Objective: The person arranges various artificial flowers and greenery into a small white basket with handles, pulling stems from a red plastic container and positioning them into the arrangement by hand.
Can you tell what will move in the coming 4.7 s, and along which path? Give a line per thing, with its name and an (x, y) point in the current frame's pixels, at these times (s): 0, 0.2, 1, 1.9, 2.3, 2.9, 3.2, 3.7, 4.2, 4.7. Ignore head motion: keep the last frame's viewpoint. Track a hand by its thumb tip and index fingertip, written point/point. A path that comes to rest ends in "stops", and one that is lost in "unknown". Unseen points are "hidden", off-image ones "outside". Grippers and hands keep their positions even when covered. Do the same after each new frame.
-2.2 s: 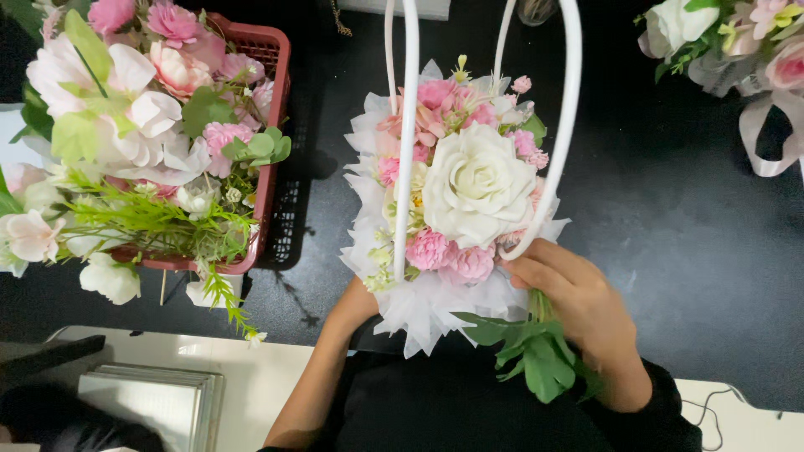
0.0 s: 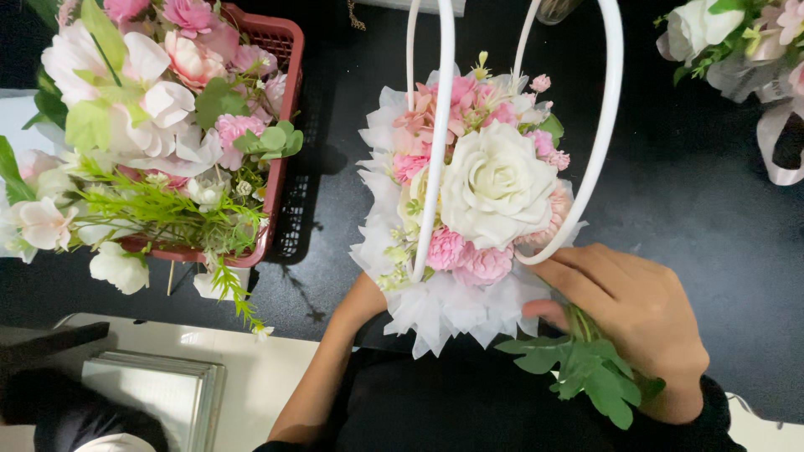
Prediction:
green leafy stem: (584, 359) (604, 350) (589, 351) (612, 400) (648, 406) (605, 439) (345, 257) (111, 10) (204, 67) outside
right hand: (526, 314)/(538, 265) (544, 288)/(550, 268) (542, 289)/(544, 272) (556, 340)/(557, 306) (660, 433)/(621, 379) (566, 348)/(554, 308) (562, 294)/(556, 270) (552, 281)/(547, 267) (550, 262)/(543, 252) (549, 261)/(543, 253)

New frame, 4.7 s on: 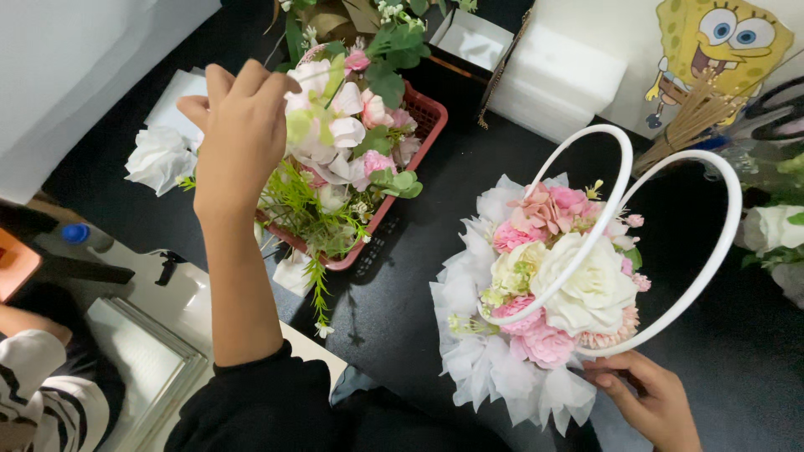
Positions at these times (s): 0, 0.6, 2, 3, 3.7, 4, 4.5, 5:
green leafy stem: (387, 53) (384, 75) stops
left hand: (268, 103)/(293, 98) (315, 210)/(328, 193) (351, 225)/(341, 236) (340, 227)/(335, 229) (320, 203)/(338, 197) (309, 206)/(334, 191) (363, 212)/(364, 210) (350, 214)/(350, 204)

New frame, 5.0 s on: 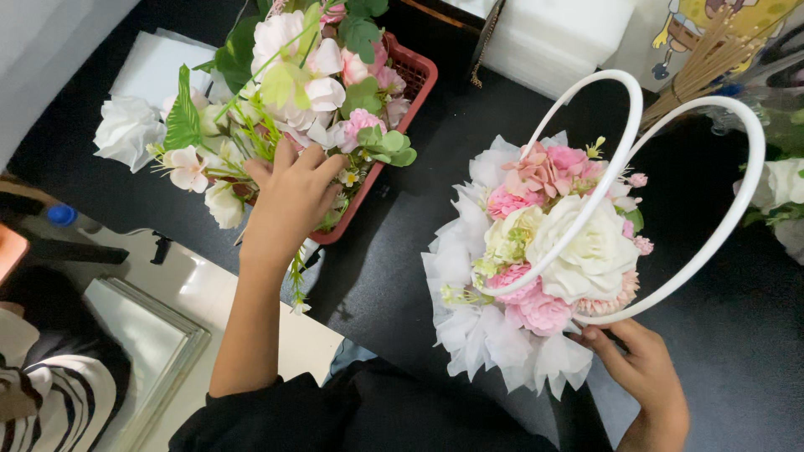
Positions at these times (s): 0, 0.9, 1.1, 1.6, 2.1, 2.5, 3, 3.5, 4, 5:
pink carnation stem with green buds: (363, 126) hidden hidden hidden hidden (407, 67) (385, 8) (306, 96) outside outside
left hand: (335, 182)/(334, 171) (380, 138)/(370, 143) (368, 138)/(363, 144) (378, 114)/(403, 111) (375, 116)/(378, 122) (393, 79)/(382, 87) outside/(322, 29) (330, 177)/(327, 176) (484, 411)/(501, 433) (496, 409)/(535, 410)
right hand: (589, 334)/(580, 329) (588, 335)/(578, 323) (586, 334)/(578, 326) (584, 334)/(575, 332) (584, 336)/(574, 325) (584, 335)/(575, 330) (584, 337)/(576, 333) (609, 343)/(599, 341) (546, 449)/outside outside

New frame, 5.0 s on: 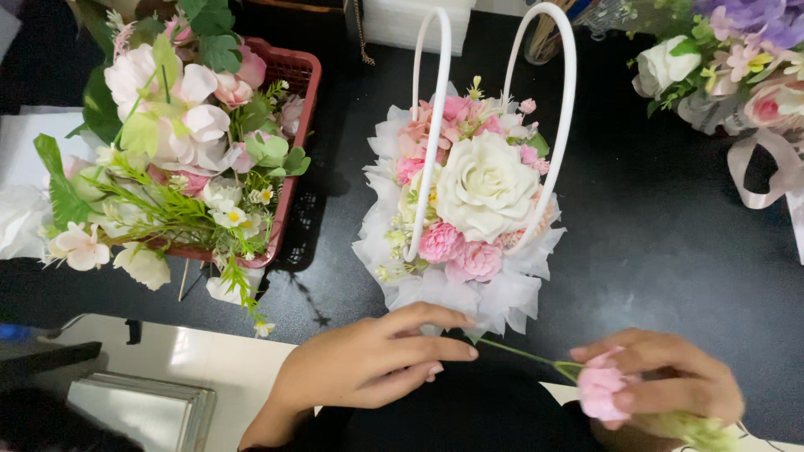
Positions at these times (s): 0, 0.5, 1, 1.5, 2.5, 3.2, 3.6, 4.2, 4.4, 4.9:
white flower basket with handles: (462, 207) (462, 207) (457, 209) (455, 206) (453, 198) (452, 195) (455, 193) (461, 200) (461, 210) (460, 216)
pink carnation stem with green buds: (604, 387) (638, 311) (539, 280) (519, 274) (491, 271) (478, 263) (482, 253) (508, 243) (520, 246) (524, 240)
left hand: (434, 367)/(471, 355) (469, 297)/(504, 283) (458, 290)/(477, 255) (439, 282)/(476, 245) (461, 284)/(470, 235) (460, 279)/(467, 234) (387, 302)/(373, 251) (415, 271)/(417, 255) (435, 293)/(431, 287) (436, 301)/(432, 284)
right hand: (598, 429)/(613, 402) (642, 329)/(657, 318) (550, 306)/(550, 292) (545, 302)/(531, 288) (515, 292)/(497, 275) (502, 276)/(481, 262) (501, 271)/(480, 257) (536, 265)/(521, 245) (533, 260)/(540, 243) (548, 254)/(540, 243)

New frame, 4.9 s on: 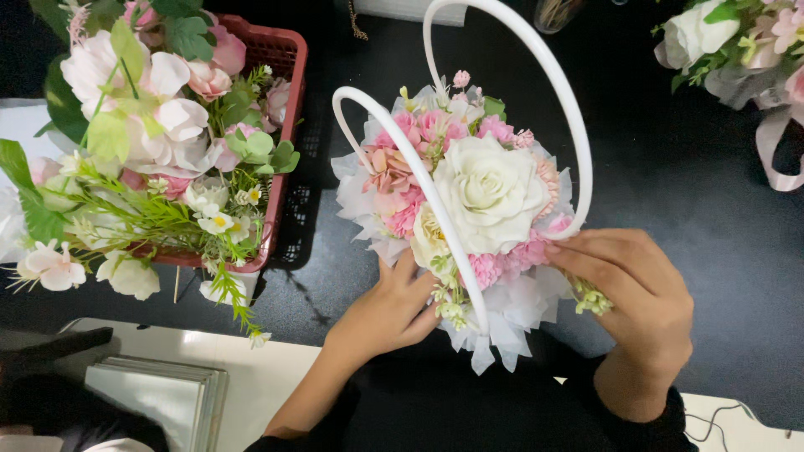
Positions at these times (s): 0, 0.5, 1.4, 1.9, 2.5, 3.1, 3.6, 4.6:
left hand: (437, 304)/(433, 286) (445, 306)/(440, 283) (450, 308)/(449, 281) (450, 305)/(451, 294) (441, 306)/(450, 297) (442, 308)/(450, 295) (443, 309)/(455, 283) (475, 278)/(500, 275)
right hand: (560, 267)/(551, 254) (545, 270)/(541, 255) (545, 267)/(541, 254) (541, 257)/(542, 248) (527, 241)/(523, 244) (541, 242)/(540, 242) (526, 241)/(530, 235) (530, 254)/(535, 241)

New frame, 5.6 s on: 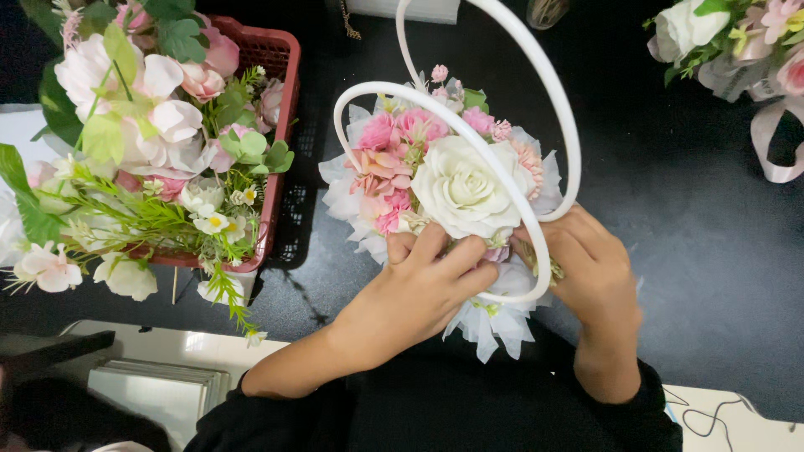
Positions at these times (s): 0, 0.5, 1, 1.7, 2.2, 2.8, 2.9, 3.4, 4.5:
white flower basket with handles: (447, 206) (447, 203) (445, 203) (446, 204) (446, 204) (446, 204) (446, 204) (444, 206) (430, 234)
pink carnation stem with green buds: (502, 247) (507, 240) stops
left hand: (450, 272)/(471, 275) (448, 300)/(473, 280) (431, 287)/(447, 276) (404, 285)/(418, 282) (399, 272)/(402, 246) (392, 270)/(394, 237) (392, 269)/(393, 234) (366, 257)/(375, 242) unknown
right hand: (516, 241)/(520, 231) (513, 250)/(521, 221) (526, 247)/(545, 220) (586, 253)/(551, 233) (562, 265)/(523, 229) (555, 268)/(520, 232) (557, 269)/(521, 231) (558, 262)/(528, 228) (525, 300)/(503, 283)

